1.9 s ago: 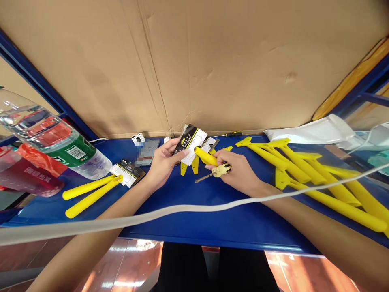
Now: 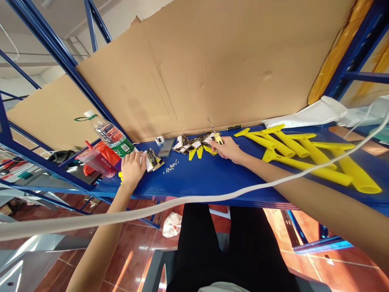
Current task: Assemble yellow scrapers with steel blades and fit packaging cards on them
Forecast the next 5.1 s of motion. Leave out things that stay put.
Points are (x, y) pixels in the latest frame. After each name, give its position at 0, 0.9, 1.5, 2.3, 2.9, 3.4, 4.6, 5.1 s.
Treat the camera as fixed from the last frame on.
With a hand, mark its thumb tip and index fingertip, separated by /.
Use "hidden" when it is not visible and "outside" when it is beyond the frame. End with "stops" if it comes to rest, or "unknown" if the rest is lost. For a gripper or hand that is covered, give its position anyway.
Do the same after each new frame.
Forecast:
small yellow and black screwdriver: (217, 137) (216, 139) (216, 138) (215, 139) (254, 127) (247, 115) (245, 120) (240, 122)
yellow T-shaped scraper handle: (255, 139) (255, 139) (255, 139) (255, 139) (261, 138) (247, 122) (237, 122) (234, 125)
left hand: (146, 155)/(145, 154) (156, 159)/(156, 156) (149, 160)/(150, 157) (192, 166)/(187, 157) (196, 165)/(189, 157) (196, 162)/(193, 154) (215, 148)/(216, 145) (219, 148)/(216, 147)
right hand: (205, 140)/(214, 150) (204, 141)/(214, 150) (204, 141)/(214, 150) (205, 141)/(215, 151) (250, 139)/(260, 134) (243, 127)/(246, 125) (229, 119)/(241, 127) (226, 123)/(238, 130)

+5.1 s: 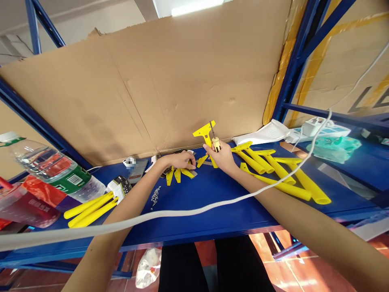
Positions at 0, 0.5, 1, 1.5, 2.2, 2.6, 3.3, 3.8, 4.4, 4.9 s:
small yellow and black screwdriver: (215, 143) (217, 141) (217, 139) (198, 153) (197, 158) (199, 157) (202, 154) (205, 153) (205, 152) (200, 155)
yellow T-shaped scraper handle: (210, 147) (212, 144) (212, 146) (196, 169) (198, 174) (203, 174) (208, 181) (207, 174) (207, 173) (203, 179)
small yellow clamp plate: (202, 161) (211, 163) (186, 146) (169, 144) (170, 144) (168, 144) (187, 177) (171, 143) (177, 147) (184, 152)
steel scraper blade: (208, 163) (199, 159) (190, 154) (172, 151) (173, 152) (173, 152) hidden hidden (197, 155) (192, 159)
left hand: (197, 169)/(194, 167) (207, 167)/(203, 163) (188, 156)/(184, 155) (172, 153)/(170, 153) (174, 154)/(171, 155) (173, 153)/(171, 152) (186, 177)/(186, 171) (172, 153)/(172, 153) (172, 154)/(172, 149) (180, 157)/(180, 159)
right hand: (202, 144)/(214, 150) (204, 143)/(215, 148) (201, 142)/(214, 145) (190, 155)/(195, 159) (185, 161)/(192, 164) (188, 162)/(193, 164) (187, 172)/(193, 177) (190, 156)/(198, 160) (191, 155)/(200, 159) (186, 161)/(194, 163)

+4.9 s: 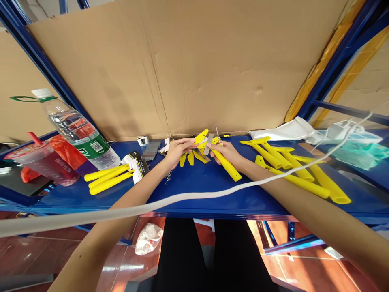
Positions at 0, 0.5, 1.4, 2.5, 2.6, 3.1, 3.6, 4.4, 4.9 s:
small yellow and black screwdriver: (219, 140) (218, 143) (217, 145) (214, 151) (213, 151) (214, 151) (214, 144) stops
small yellow clamp plate: (201, 136) (202, 143) (200, 144) (200, 143) (199, 142) (200, 142) (198, 140) (204, 148) (203, 149)
left hand: (198, 140)/(195, 142) (209, 150)/(200, 155) (208, 148)/(207, 150) (206, 148)/(201, 152) (206, 147)/(200, 151) (206, 147)/(202, 149) (203, 141)/(202, 144) (207, 149)/(205, 147) (205, 146)/(203, 146)
right hand: (204, 144)/(209, 147) (203, 147)/(209, 151) (203, 149)/(208, 153) (200, 155)/(207, 161) (200, 154)/(206, 161) (199, 154)/(207, 162) (203, 149)/(208, 157) stops

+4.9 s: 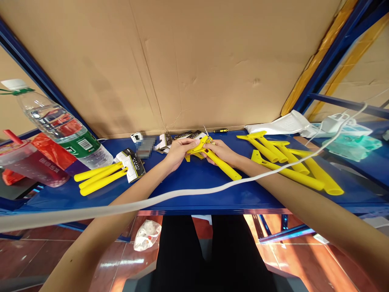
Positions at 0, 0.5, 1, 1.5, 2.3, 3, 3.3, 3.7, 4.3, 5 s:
small yellow and black screwdriver: (210, 141) (210, 145) (210, 145) (211, 143) (218, 137) (217, 137) (216, 138) (216, 137) (216, 138) (224, 133)
yellow T-shaped scraper handle: (218, 161) (217, 162) (217, 162) (217, 162) (218, 157) (217, 158) (218, 158) (218, 158) (218, 158) (219, 153)
small yellow clamp plate: (199, 144) (199, 145) (202, 144) (203, 143) (205, 135) (203, 136) (203, 137) (203, 136) (202, 137) (211, 129)
left hand: (202, 142)/(200, 142) (202, 142)/(199, 142) (204, 143)/(201, 143) (201, 142)/(201, 136) (196, 133)/(198, 135) (194, 135)/(196, 136) (196, 136)/(196, 134) (197, 137)/(197, 135) (195, 137)/(194, 137) (181, 143)/(178, 142)
right hand: (199, 146)/(204, 152) (197, 152)/(202, 154) (194, 148)/(202, 153) (196, 146)/(203, 151) (201, 135)/(206, 142) (200, 138)/(206, 144) (200, 138)/(206, 145) (201, 138)/(205, 145) (200, 138)/(206, 146) (207, 128)/(212, 138)

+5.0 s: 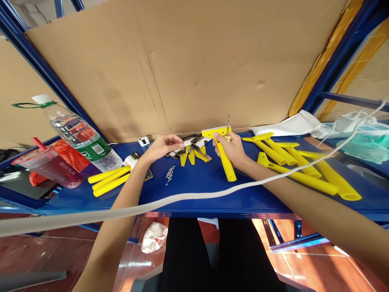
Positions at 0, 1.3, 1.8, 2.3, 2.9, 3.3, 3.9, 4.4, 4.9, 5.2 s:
small yellow and black screwdriver: (228, 135) (219, 142) (212, 150) (213, 148) (214, 147) (214, 146) (213, 147) (209, 156) stops
yellow T-shaped scraper handle: (224, 156) (221, 162) (221, 166) (220, 166) (220, 165) (219, 164) (220, 165) (221, 171) stops
small yellow clamp plate: (215, 132) (207, 142) (203, 152) (201, 151) (203, 149) (202, 148) (202, 149) (197, 161) stops
steel scraper blade: (215, 128) (206, 139) (201, 150) (200, 148) (201, 146) (201, 145) (201, 146) hidden hidden hidden
left hand: (186, 146)/(183, 145) (181, 160)/(179, 158) (200, 160)/(196, 157) (193, 156)/(191, 151) (172, 170)/(174, 167) (173, 169)/(172, 168) (178, 166)/(175, 166) (204, 156)/(200, 156) (205, 157)/(201, 155) (203, 154)/(199, 151)
right hand: (211, 131)/(216, 141) (202, 144)/(209, 147) (195, 154)/(203, 159) (197, 153)/(203, 156) (197, 150)/(205, 155) (197, 151)/(206, 155) (197, 151)/(205, 155) (194, 163)/(203, 170) stops

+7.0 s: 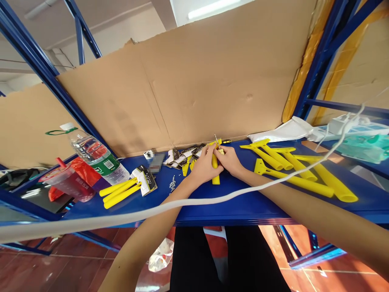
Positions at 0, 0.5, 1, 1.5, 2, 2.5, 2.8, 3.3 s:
small yellow and black screwdriver: (219, 148) (219, 149) (226, 142) (216, 167) (204, 157) (206, 159) (194, 158) (195, 162)
yellow T-shaped scraper handle: (215, 162) (209, 162) (196, 150) (172, 146) (168, 147) (166, 151) stops
small yellow clamp plate: (214, 144) (213, 145) (201, 133) (181, 131) (172, 133) (167, 139) (168, 138) (171, 139)
steel scraper blade: hidden hidden (202, 130) (182, 127) (172, 130) (167, 136) (168, 135) (171, 136)
left hand: (220, 166)/(218, 144) (214, 159)/(217, 144) (205, 144)/(199, 134) (176, 144)/(176, 129) (171, 140)/(168, 130) (169, 144)/(165, 136) (171, 145)/(167, 136) (173, 146)/(169, 137)
right hand: (209, 148)/(215, 155) (207, 149)/(215, 156) (214, 137)/(215, 139) (205, 156)/(211, 154) (199, 159)/(207, 156) (198, 159)/(206, 153) (189, 155)/(199, 152) (192, 158)/(198, 156)

